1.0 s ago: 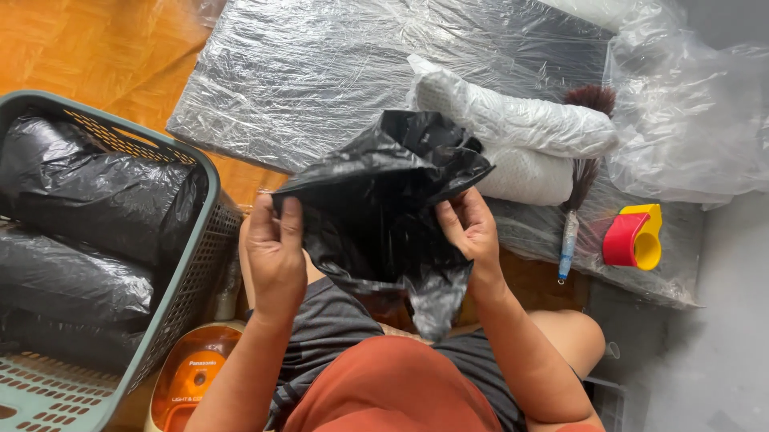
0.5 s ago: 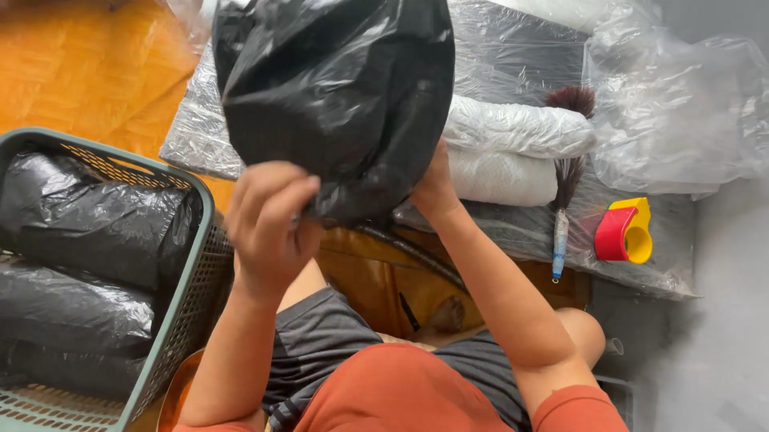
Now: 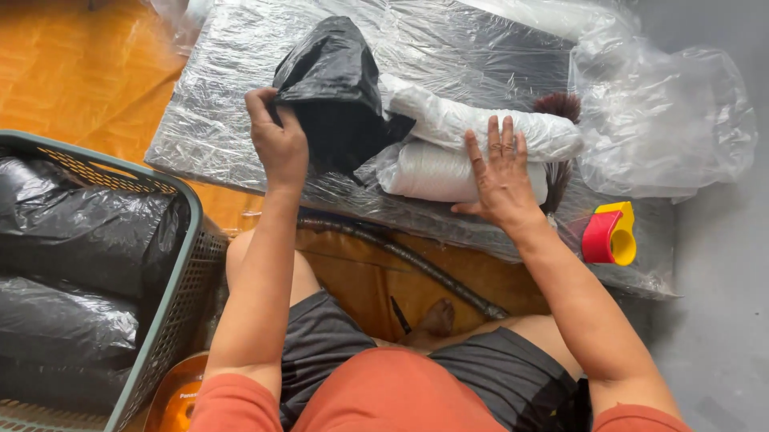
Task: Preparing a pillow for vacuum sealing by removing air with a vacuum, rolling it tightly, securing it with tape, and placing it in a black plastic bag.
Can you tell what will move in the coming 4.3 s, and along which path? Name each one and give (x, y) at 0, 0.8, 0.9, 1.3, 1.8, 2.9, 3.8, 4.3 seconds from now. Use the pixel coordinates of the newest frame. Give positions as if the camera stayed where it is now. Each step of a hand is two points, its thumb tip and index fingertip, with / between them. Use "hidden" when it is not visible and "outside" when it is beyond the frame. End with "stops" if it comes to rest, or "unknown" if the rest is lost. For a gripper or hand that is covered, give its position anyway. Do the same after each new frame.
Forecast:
black plastic bag: (336, 96) (346, 107) (347, 109) (379, 139) (362, 130) (498, 74) (508, 136) (509, 150)
rolled white pillow in plastic: (469, 146) (498, 197) (503, 226) (449, 278) (416, 265) (459, 229) hidden hidden
left hand: (275, 104)/(277, 96) (304, 99)/(301, 105) (314, 101)/(310, 105) (379, 176)/(378, 164) (373, 190)/(370, 176) (476, 190)/(419, 94) (474, 237)/(438, 163) (471, 239)/(436, 169)
right hand: (454, 210)/(468, 131) (516, 241)/(530, 156) (531, 270)/(531, 182) (496, 304)/(473, 226) (429, 285)/(458, 210) (451, 208)/(557, 167) (536, 186)/(540, 159) (532, 197)/(523, 179)

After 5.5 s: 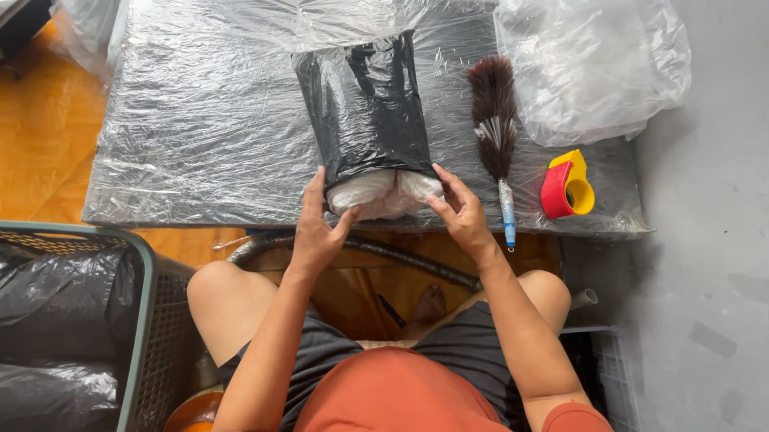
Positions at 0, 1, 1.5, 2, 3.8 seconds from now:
black plastic bag: (364, 110) (446, 157) (423, 168) (407, 176) (412, 143)
rolled white pillow in plastic: (379, 192) (426, 200) (399, 202) (379, 204) (396, 197)
black plastic bag: hidden hidden hidden (576, 417) (753, 314)
left hand: (355, 210)/(320, 167) (327, 221)/(287, 206) unknown
right hand: (431, 197)/(436, 165) (595, 317)/(594, 310) (536, 414)/(548, 424) (551, 364)/(559, 367) (649, 335)/(651, 335)

